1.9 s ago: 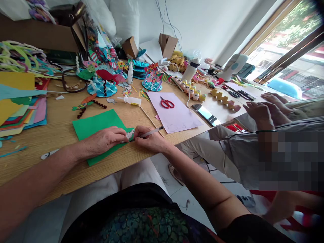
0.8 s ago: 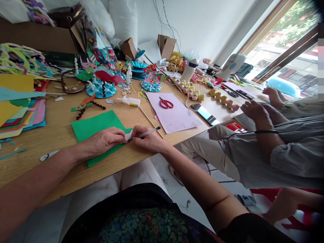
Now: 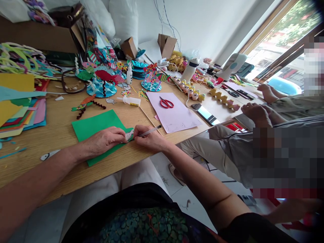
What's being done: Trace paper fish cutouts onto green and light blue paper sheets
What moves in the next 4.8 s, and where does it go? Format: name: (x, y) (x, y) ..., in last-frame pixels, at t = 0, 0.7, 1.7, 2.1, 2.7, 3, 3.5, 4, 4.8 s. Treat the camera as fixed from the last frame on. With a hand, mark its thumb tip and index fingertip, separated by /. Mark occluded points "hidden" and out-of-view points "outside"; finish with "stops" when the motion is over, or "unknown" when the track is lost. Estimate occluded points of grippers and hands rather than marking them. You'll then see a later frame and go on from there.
clear pen with black tip: (148, 132) (148, 132) (147, 134) (147, 130) (148, 125) (147, 125) (147, 131) (146, 132) (148, 125)
right hand: (136, 139)/(135, 140) (137, 139)/(136, 139) (135, 139)/(133, 140) (136, 137)/(135, 138) (138, 132)/(137, 133) (138, 132)/(137, 132) (136, 137)/(135, 138) (135, 138)/(134, 139) (138, 132)/(137, 133)

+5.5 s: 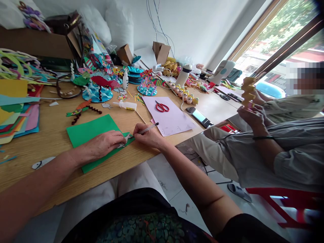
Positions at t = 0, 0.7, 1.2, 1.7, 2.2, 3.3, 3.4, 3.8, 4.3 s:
left hand: (122, 144)/(125, 146) (122, 143)/(129, 142) stops

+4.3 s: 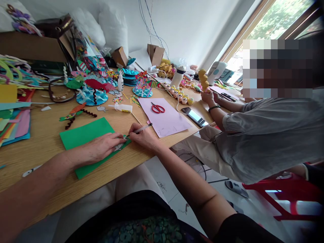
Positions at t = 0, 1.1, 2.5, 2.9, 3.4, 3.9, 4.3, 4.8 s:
right hand: (131, 135)/(131, 135) (131, 135)/(131, 136) (128, 134)/(128, 135) (128, 136)/(127, 136) (129, 136)/(128, 136) (129, 134)/(128, 135) (128, 135)/(127, 136) (126, 137)/(124, 138)

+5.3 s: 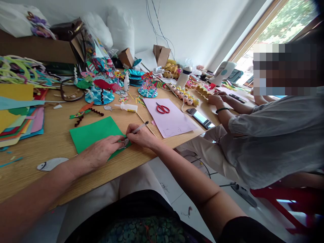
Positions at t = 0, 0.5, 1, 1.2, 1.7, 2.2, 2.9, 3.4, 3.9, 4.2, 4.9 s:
clear pen with black tip: (138, 129) (137, 130) (138, 130) (138, 129) (137, 130) (137, 129) (138, 129) (135, 142) (137, 140) (140, 130) (137, 131)
left hand: (116, 147)/(127, 146) (113, 149)/(127, 147) (112, 150)/(126, 148) (112, 150)/(127, 147) (112, 150)/(126, 148) (112, 151)/(127, 147) (112, 151)/(127, 147) (112, 150)/(127, 146) (113, 153)/(124, 146) (113, 154)/(124, 146) (114, 157)/(124, 148)
right hand: (129, 137)/(128, 137) (128, 137)/(127, 137) (129, 137)/(128, 137) (129, 137)/(128, 137) (128, 137)/(127, 137) (128, 136)/(126, 137) (126, 135)/(126, 135) (123, 140)/(123, 139) (124, 140)/(124, 139) (127, 136)/(127, 136) (126, 139)/(125, 139)

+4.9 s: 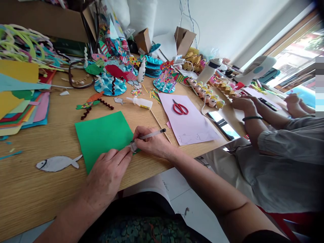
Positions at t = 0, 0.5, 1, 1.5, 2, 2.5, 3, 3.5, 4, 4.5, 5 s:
clear pen with black tip: (150, 135) (149, 135) (151, 133) (149, 133) (145, 136) (141, 137) (139, 138) (137, 138) (150, 135) (151, 142) (160, 151)
small white paper fish cutout: (133, 147) (132, 148) (133, 146) (133, 148) (129, 149) (124, 151) (123, 152) (126, 150) (128, 149) stops
left hand: (121, 162)/(133, 152) (121, 162)/(133, 151) (121, 162)/(133, 152) (120, 163)/(133, 151) (120, 162)/(131, 153) (120, 161)/(131, 154) (116, 161)/(131, 152) (116, 162)/(129, 155) (118, 162)/(130, 153) (119, 156)/(134, 153) (124, 148)/(128, 156)
right hand: (137, 142)/(136, 143) (137, 143)/(135, 144) (137, 142)/(135, 142) (137, 142)/(135, 144) (132, 145)/(131, 147) (129, 148)/(128, 149) (127, 148)/(127, 150) (127, 150)/(126, 152) (132, 142)/(131, 143) (137, 142)/(135, 142) (142, 156)/(139, 156)

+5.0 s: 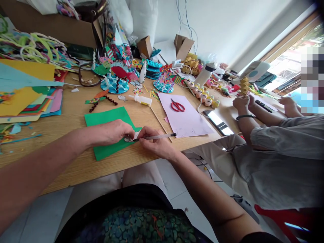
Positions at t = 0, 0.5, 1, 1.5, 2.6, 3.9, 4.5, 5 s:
clear pen with black tip: (157, 137) (147, 140) (145, 140) (148, 140) (167, 139) (164, 143) stops
small white paper fish cutout: (132, 137) (126, 138) (126, 138) (127, 138) (134, 136) (134, 135) (136, 134) (136, 127)
left hand: (126, 136)/(130, 143) (131, 131)/(128, 141) (130, 134)/(129, 142) (130, 135)/(128, 143) (129, 135)/(130, 142) (127, 140)/(132, 138) (129, 137)/(132, 137) (126, 129)/(130, 131)
right hand: (142, 141)/(139, 141) (132, 142)/(129, 143) (130, 142)/(128, 143) (134, 143)/(131, 144) (152, 134)/(150, 134) stops

